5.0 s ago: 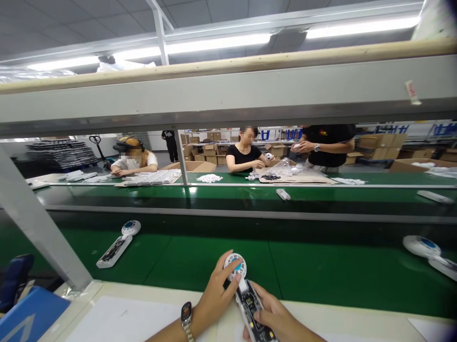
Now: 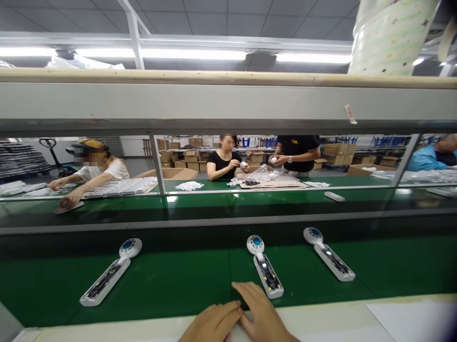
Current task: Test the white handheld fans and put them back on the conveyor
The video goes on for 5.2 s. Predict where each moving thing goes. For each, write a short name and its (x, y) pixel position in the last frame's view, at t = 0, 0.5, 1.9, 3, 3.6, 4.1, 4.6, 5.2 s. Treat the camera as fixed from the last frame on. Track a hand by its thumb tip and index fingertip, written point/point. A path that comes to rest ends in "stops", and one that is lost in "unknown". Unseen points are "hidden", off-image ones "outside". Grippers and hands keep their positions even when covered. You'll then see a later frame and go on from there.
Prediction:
white handheld fan with blue hub: (265, 268) (250, 269) (228, 313) stops
left hand: (224, 326)/(241, 315) (217, 320)/(234, 299) (218, 306)/(223, 285) stops
right hand: (244, 311)/(231, 286) (254, 293)/(255, 264) (239, 325)/(226, 316) (238, 328)/(226, 310) (237, 332)/(222, 310) outside/(221, 315) stops

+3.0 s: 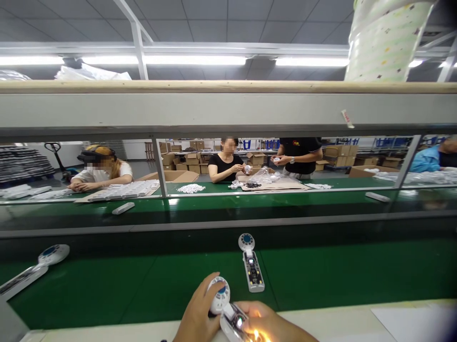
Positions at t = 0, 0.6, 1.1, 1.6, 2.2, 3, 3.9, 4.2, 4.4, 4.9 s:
white handheld fan with blue hub: (230, 314) (229, 313) (229, 313) (228, 312) (229, 312) (252, 261) (223, 253) stops
white handheld fan with blue hub: (251, 263) (251, 263) (251, 263) (251, 263) (251, 263) (172, 258) (238, 289) (241, 293) (232, 299) (225, 307)
left hand: (219, 308)/(224, 285) (219, 307)/(225, 284) (219, 307)/(225, 286) (218, 307)/(224, 286) (218, 306)/(225, 285) (165, 277)/(174, 258) unknown
right hand: (241, 329)/(228, 312) (239, 334)/(224, 312) outside/(223, 316) outside/(226, 316) outside/(224, 314) (253, 273)/(261, 255) (235, 310)/(224, 291) (241, 306)/(234, 286) (236, 321)/(223, 295) (231, 338)/(216, 300)

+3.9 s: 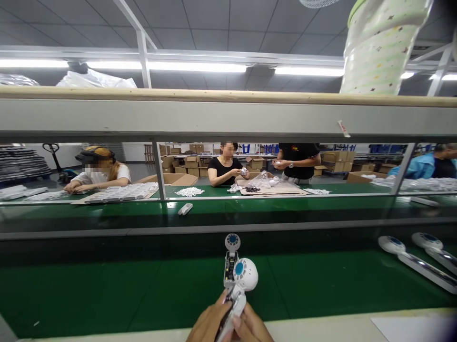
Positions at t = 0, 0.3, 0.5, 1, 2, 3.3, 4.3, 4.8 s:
white handheld fan with blue hub: (238, 296) (239, 297) (233, 302) (226, 311) (227, 310) (230, 310) (230, 312) (231, 306)
right hand: (235, 318)/(223, 298) (240, 315)/(233, 293) (236, 330)/(222, 303) outside/(215, 308) outside/(216, 310) outside/(215, 311) outside/(216, 311) (235, 339)/(219, 307)

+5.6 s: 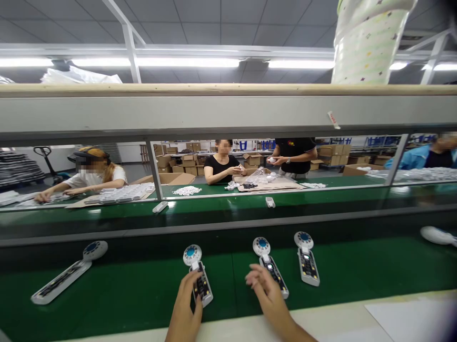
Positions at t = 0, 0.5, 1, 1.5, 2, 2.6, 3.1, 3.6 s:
white handheld fan with blue hub: (198, 276) (169, 280) stops
white handheld fan with blue hub: (271, 267) (252, 269) (219, 310) (216, 314) stops
left hand: (198, 294)/(203, 276) (209, 307)/(215, 283) (206, 304)/(215, 281) (207, 306)/(218, 286) stops
right hand: (252, 278)/(248, 268) (257, 292)/(256, 258) outside/(226, 292) (227, 335)/(215, 316) (230, 340)/(213, 313) outside/(213, 311) outside/(212, 311) outside/(213, 309)

